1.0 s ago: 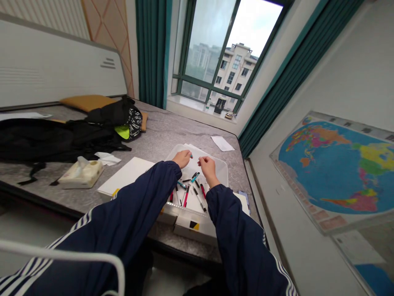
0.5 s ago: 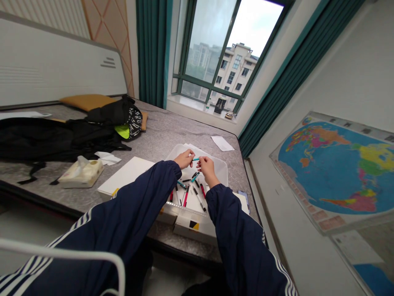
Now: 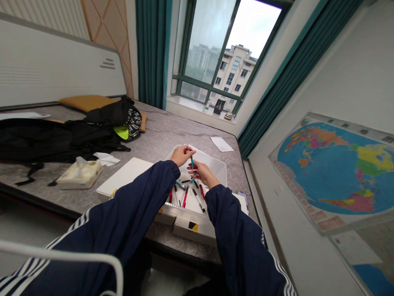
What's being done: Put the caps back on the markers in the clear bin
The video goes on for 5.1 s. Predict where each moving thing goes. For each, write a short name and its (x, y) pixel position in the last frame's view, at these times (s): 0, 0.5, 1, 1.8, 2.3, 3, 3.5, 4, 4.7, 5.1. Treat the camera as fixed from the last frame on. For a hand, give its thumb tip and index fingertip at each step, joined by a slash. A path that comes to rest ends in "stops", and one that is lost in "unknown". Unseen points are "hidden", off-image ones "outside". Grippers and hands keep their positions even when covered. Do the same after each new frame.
teal marker: (192, 162) (193, 159) (189, 167) (187, 175) stops
red marker: (185, 197) (185, 197) (185, 197) (187, 198) (188, 173) (190, 159) stops
left hand: (195, 152)/(193, 153) (191, 151)/(191, 153) (191, 154)/(193, 154) (192, 156)/(192, 157) (194, 167)/(196, 164) (192, 157)/(194, 155) (191, 148)/(188, 147) stops
right hand: (194, 161)/(189, 165) (193, 159)/(191, 162) (192, 163)/(193, 167) (183, 189)/(188, 187) (195, 160)/(199, 161) (193, 159)/(192, 167) (185, 169)/(191, 172) (186, 167)/(187, 171) (184, 170)/(192, 173) (185, 170)/(188, 174)

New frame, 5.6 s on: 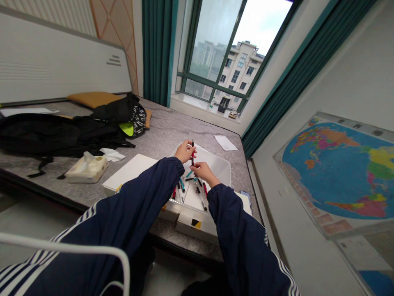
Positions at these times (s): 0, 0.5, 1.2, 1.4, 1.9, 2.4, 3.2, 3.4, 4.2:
red marker: (193, 154) (192, 153) (195, 159) stops
black marker cap: (193, 144) (192, 144) hidden hidden hidden hidden hidden hidden (201, 159)
left hand: (196, 148)/(194, 146) (196, 147)/(194, 146) (197, 162)/(200, 162) (200, 164)/(199, 161) (200, 160)/(199, 162) (200, 162)/(200, 160) (201, 159)/(199, 163) (201, 157)/(199, 161) (201, 162)/(197, 160)
right hand: (189, 168)/(191, 171) (188, 171)/(193, 172) (201, 154)/(199, 164) (201, 154)/(200, 164) (201, 154)/(200, 162) (201, 154)/(199, 163) (204, 158)/(203, 161) (204, 158)/(204, 159) (204, 152)/(203, 161)

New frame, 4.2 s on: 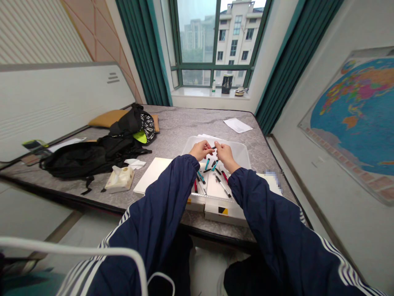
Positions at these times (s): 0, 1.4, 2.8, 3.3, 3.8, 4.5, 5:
left hand: (214, 151)/(210, 150) (211, 144)/(210, 150) (212, 145)/(212, 151) (213, 147)/(212, 151) (214, 147)/(212, 147) (208, 145)/(209, 148) (209, 146)/(211, 150)
right hand: (215, 141)/(216, 150) (215, 145)/(216, 148) (216, 145)/(216, 147) (212, 141)/(215, 149) (218, 144)/(219, 142) (220, 145)/(220, 142) (214, 142)/(214, 147)

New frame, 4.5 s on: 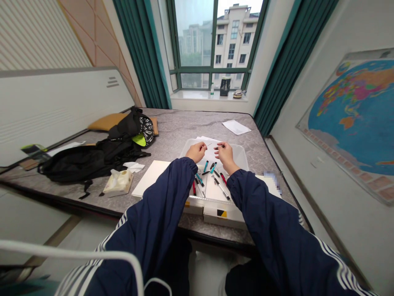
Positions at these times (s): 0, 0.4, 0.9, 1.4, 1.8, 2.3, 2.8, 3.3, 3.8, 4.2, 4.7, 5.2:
red marker: (202, 148) (205, 149) (204, 150) (202, 148) (205, 149) (202, 148) (205, 152) (211, 152) (215, 148) (212, 152) (208, 160) (203, 169)
left hand: (206, 147)/(207, 150) (207, 149)/(209, 152) (208, 150)/(209, 153) (206, 147)/(207, 150) (211, 150)/(209, 153) (203, 143)/(205, 147) (204, 140)/(208, 146) (213, 157)/(209, 161) (211, 159)/(211, 161) (206, 155)/(209, 147) (211, 157)/(209, 144) (208, 156)/(210, 145)
right hand: (218, 147)/(218, 144) (212, 145)/(212, 149) (214, 142)/(215, 147) (216, 143)/(217, 147) (214, 143)/(213, 147) (209, 150)/(211, 152) (205, 152)/(204, 152) (211, 144)/(213, 147) (220, 138)/(220, 145) (214, 143)/(215, 147) (207, 152)/(208, 154) (207, 153)/(208, 157)

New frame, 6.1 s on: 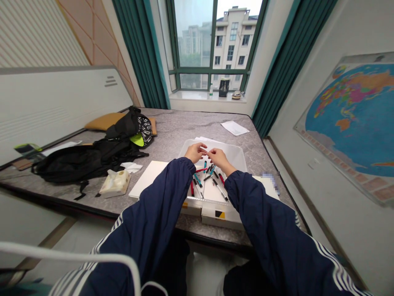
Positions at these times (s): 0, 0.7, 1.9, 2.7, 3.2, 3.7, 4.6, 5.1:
white marker with black ends: (220, 190) (220, 190) (209, 155) stops
left hand: (204, 155)/(207, 149) (198, 152)/(205, 151) (206, 155)/(208, 153) (211, 161)/(208, 157) (208, 157)/(209, 157) (208, 153)/(208, 152) (209, 155)/(207, 154) (210, 156)/(207, 154)
right hand: (208, 153)/(208, 155) (215, 147)/(213, 152) (210, 155)/(210, 156) (211, 154)/(210, 159) (211, 153)/(209, 156) stops

